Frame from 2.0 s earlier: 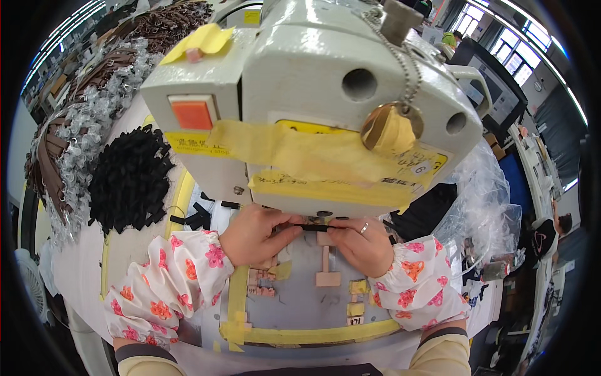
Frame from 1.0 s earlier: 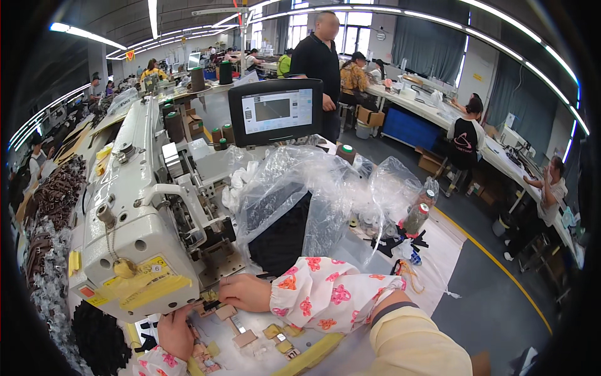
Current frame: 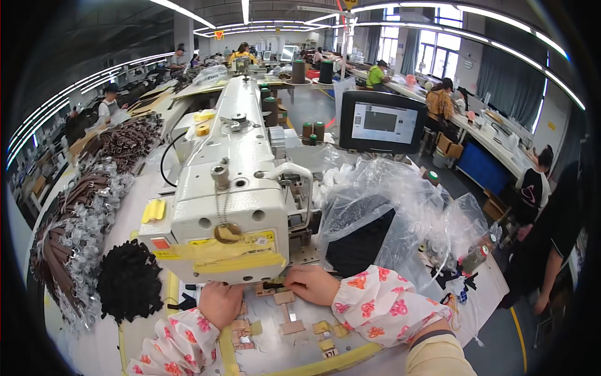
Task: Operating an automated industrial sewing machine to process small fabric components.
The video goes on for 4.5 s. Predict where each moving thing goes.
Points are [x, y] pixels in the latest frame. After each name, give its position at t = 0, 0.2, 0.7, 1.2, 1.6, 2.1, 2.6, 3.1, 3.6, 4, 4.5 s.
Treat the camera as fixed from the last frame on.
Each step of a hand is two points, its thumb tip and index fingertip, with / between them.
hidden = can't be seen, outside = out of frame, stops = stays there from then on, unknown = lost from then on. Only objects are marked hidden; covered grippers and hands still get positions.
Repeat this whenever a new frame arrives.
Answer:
short black fabric strip: [273, 286] [270, 287] [270, 287] [282, 291] [292, 294] [276, 288] [273, 285] [275, 286] hidden hidden hidden
left hand: [235, 294]/[243, 283] [237, 299]/[242, 284] [235, 298]/[244, 287] [235, 286]/[238, 274] [240, 287]/[244, 280] [236, 288]/[242, 280] [235, 294]/[241, 286] [240, 306]/[249, 281] [257, 298]/[267, 289] [255, 295]/[259, 286] [254, 297]/[259, 288]
right hand: [289, 287]/[287, 285] [288, 289]/[285, 286] [289, 289]/[285, 286] [288, 283]/[289, 281] [304, 296]/[303, 291] [289, 288]/[288, 283] [291, 286]/[290, 284] [296, 287]/[290, 285] [284, 286]/[278, 281] [287, 288]/[273, 283] [282, 285]/[270, 280]

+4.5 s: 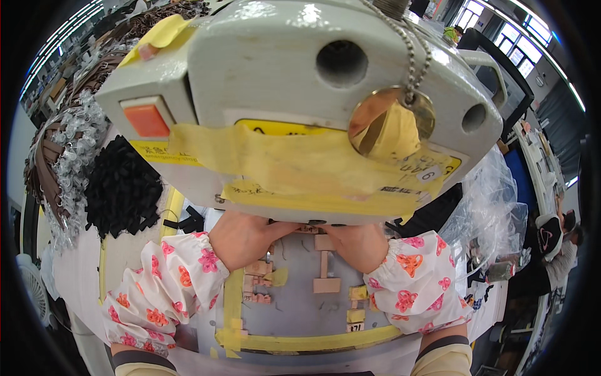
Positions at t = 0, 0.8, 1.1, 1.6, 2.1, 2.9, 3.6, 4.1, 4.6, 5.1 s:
left hand: [286, 230]/[297, 220] [268, 225]/[284, 209] [265, 231]/[283, 209] [272, 231]/[282, 209] [261, 219]/[278, 203] [270, 215]/[280, 202] [286, 217]/[293, 201] [298, 234]/[304, 224] [292, 228]/[299, 216] [275, 227]/[300, 214]
right hand: [328, 224]/[316, 214] [327, 224]/[320, 211] [330, 224]/[323, 211] [331, 228]/[316, 215] [336, 230]/[334, 220] [420, 197]/[425, 193] [429, 202]/[428, 197] [333, 238]/[327, 229] [335, 238]/[327, 225] [340, 226]/[335, 217]

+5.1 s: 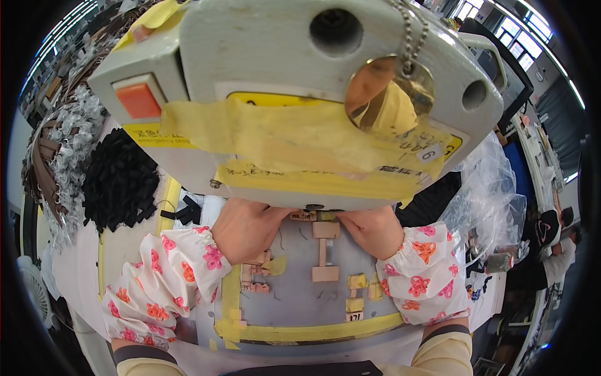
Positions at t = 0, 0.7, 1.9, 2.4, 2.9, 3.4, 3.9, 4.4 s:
left hand: [274, 216]/[298, 203] [298, 224]/[301, 206] [276, 216]/[281, 207] [274, 219]/[295, 206] [274, 220]/[294, 209] [278, 222]/[298, 212] [289, 223]/[302, 213] [275, 222]/[297, 211]
right hand: [339, 214]/[334, 205] [328, 225]/[324, 212] [340, 216]/[336, 207] [343, 214]/[339, 207] [344, 212]/[342, 204] [337, 221]/[333, 215] [334, 215]/[329, 208] [327, 215]/[322, 206]

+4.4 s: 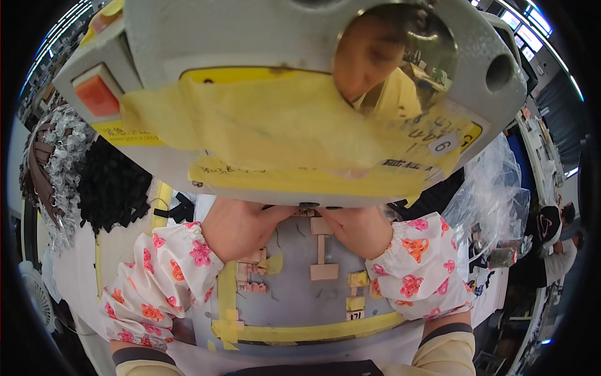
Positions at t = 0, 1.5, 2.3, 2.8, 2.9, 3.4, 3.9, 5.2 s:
left hand: [271, 217]/[293, 205] [281, 217]/[291, 207] [269, 211]/[285, 199] [272, 213]/[283, 199] [270, 214]/[282, 200] [263, 209]/[283, 192] [262, 205]/[284, 192] [270, 201]/[273, 188]
right hand: [325, 208]/[319, 199] [322, 205]/[315, 192] [322, 208]/[317, 200] [324, 208]/[317, 197] [325, 211]/[317, 199] [327, 213]/[320, 201] [327, 217]/[320, 213] [428, 186]/[431, 181]

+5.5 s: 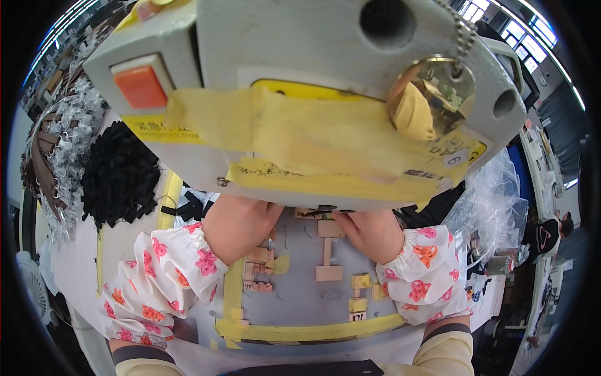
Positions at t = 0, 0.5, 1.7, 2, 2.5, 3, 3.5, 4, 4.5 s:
left hand: [277, 202]/[285, 188] [286, 208]/[291, 192] [276, 214]/[294, 204] [280, 216]/[298, 206] [299, 212]/[304, 196] [261, 210]/[279, 194] [265, 208]/[289, 194] [251, 208]/[264, 194] [266, 207]/[273, 194]
right hand: [337, 215]/[338, 205] [347, 215]/[342, 207] [326, 218]/[323, 204] [323, 214]/[317, 204] [329, 207]/[321, 194] [333, 211]/[325, 190] [326, 217]/[320, 212] [398, 204]/[397, 195] [435, 198]/[432, 192]

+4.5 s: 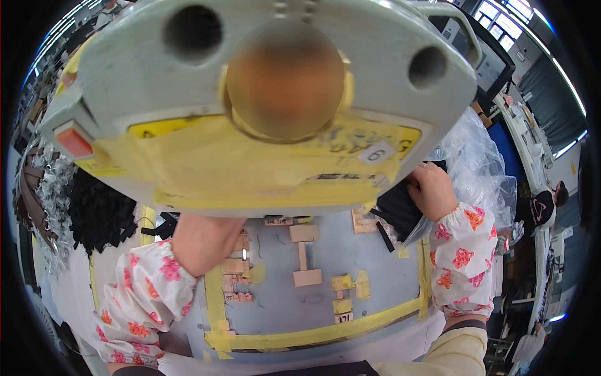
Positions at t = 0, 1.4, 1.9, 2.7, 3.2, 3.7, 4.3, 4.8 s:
left hand: [233, 220]/[238, 206] [267, 236]/[263, 228] [264, 233]/[265, 225] [236, 223]/[250, 206] [252, 228]/[263, 212] [245, 223]/[260, 210] [248, 224]/[262, 212] [255, 229]/[262, 212]
right hand: [412, 186]/[409, 181] [310, 230]/[304, 217] [310, 239]/[302, 224] [311, 222]/[304, 214] [314, 219]/[306, 212] [298, 213]/[289, 206] [293, 217]/[286, 203] [292, 221]/[283, 208]

